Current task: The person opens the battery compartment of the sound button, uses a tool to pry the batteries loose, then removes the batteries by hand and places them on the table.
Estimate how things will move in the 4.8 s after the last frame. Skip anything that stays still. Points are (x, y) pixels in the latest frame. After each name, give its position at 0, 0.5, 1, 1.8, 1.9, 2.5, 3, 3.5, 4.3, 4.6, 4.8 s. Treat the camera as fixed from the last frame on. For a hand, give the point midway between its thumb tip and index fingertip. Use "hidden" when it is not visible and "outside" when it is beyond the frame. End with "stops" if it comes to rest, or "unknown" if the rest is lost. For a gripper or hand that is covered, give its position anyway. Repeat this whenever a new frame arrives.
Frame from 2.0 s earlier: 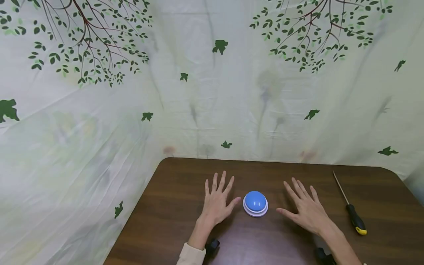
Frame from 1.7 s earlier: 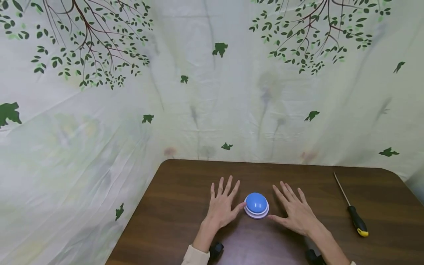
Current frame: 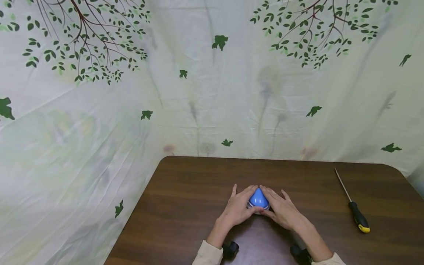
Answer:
round blue and white sound button: (258, 200) (256, 194) (260, 186) (263, 185) (263, 186) (267, 196) (268, 199) (267, 197) (263, 191) stops
left hand: (253, 196) (251, 188) (251, 185) (253, 185) (253, 185) (255, 187) (254, 187) (254, 186) (250, 183) stops
right hand: (254, 199) (251, 194) (255, 187) (261, 185) (262, 186) (266, 187) (266, 187) (265, 190) stops

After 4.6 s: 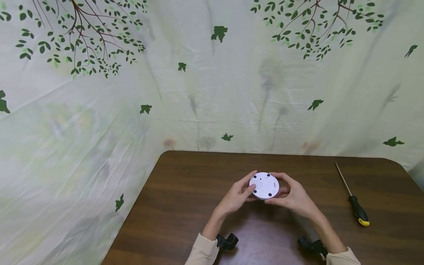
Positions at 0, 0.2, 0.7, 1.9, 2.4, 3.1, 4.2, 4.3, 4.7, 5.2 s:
left hand: (250, 178) (251, 178) (250, 178) (254, 177) (257, 179) (258, 192) stops
right hand: (261, 187) (262, 186) (260, 186) (267, 187) (265, 186) (265, 192) (263, 192) (264, 193) stops

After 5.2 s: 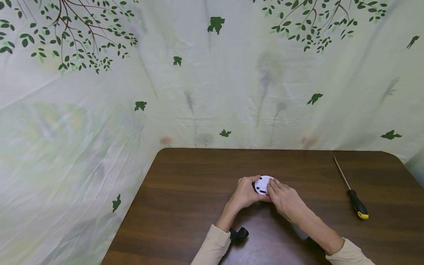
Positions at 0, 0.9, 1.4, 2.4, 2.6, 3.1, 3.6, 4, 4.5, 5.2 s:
small white battery cover: (265, 190) (268, 193) (273, 191) (328, 159) stops
black and yellow screwdriver: (352, 192) (352, 192) (352, 192) (352, 192) (352, 192) (352, 192) (355, 194) (375, 187) (381, 182) (339, 177)
right hand: (265, 191) (263, 194) (266, 192) (323, 160) (324, 160) (346, 186) (355, 203) (383, 196) (390, 185) (347, 177)

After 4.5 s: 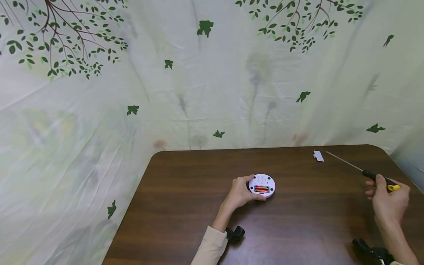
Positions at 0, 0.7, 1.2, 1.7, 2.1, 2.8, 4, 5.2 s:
black and yellow screwdriver: (366, 173) (328, 170) (321, 178) (313, 175) (311, 172) (309, 164) (319, 184) (319, 178)
right hand: (375, 176) (336, 170) (327, 175) (318, 170) (315, 166) (309, 157) (321, 179) (323, 172)

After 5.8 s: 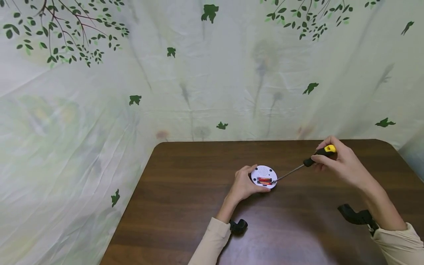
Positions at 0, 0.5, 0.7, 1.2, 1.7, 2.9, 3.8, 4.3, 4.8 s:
black and yellow screwdriver: (307, 163) (319, 172) (319, 177) (319, 182) (319, 182) (340, 176) (363, 172) (353, 177) (350, 174)
right hand: (309, 155) (325, 167) (324, 174) (323, 179) (324, 180) (345, 180) (366, 179) (351, 186) (328, 170)

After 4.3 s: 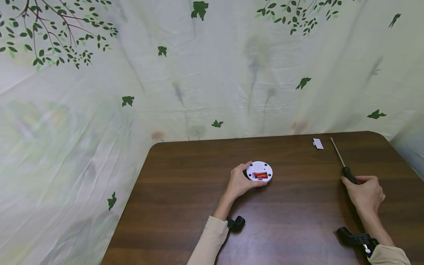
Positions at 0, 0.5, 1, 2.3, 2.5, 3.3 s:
red battery: (260, 174) (260, 174) (260, 174) (263, 173) (267, 171) (287, 167)
right hand: (345, 178) (322, 164) (261, 171) (263, 173) (267, 171) (287, 167)

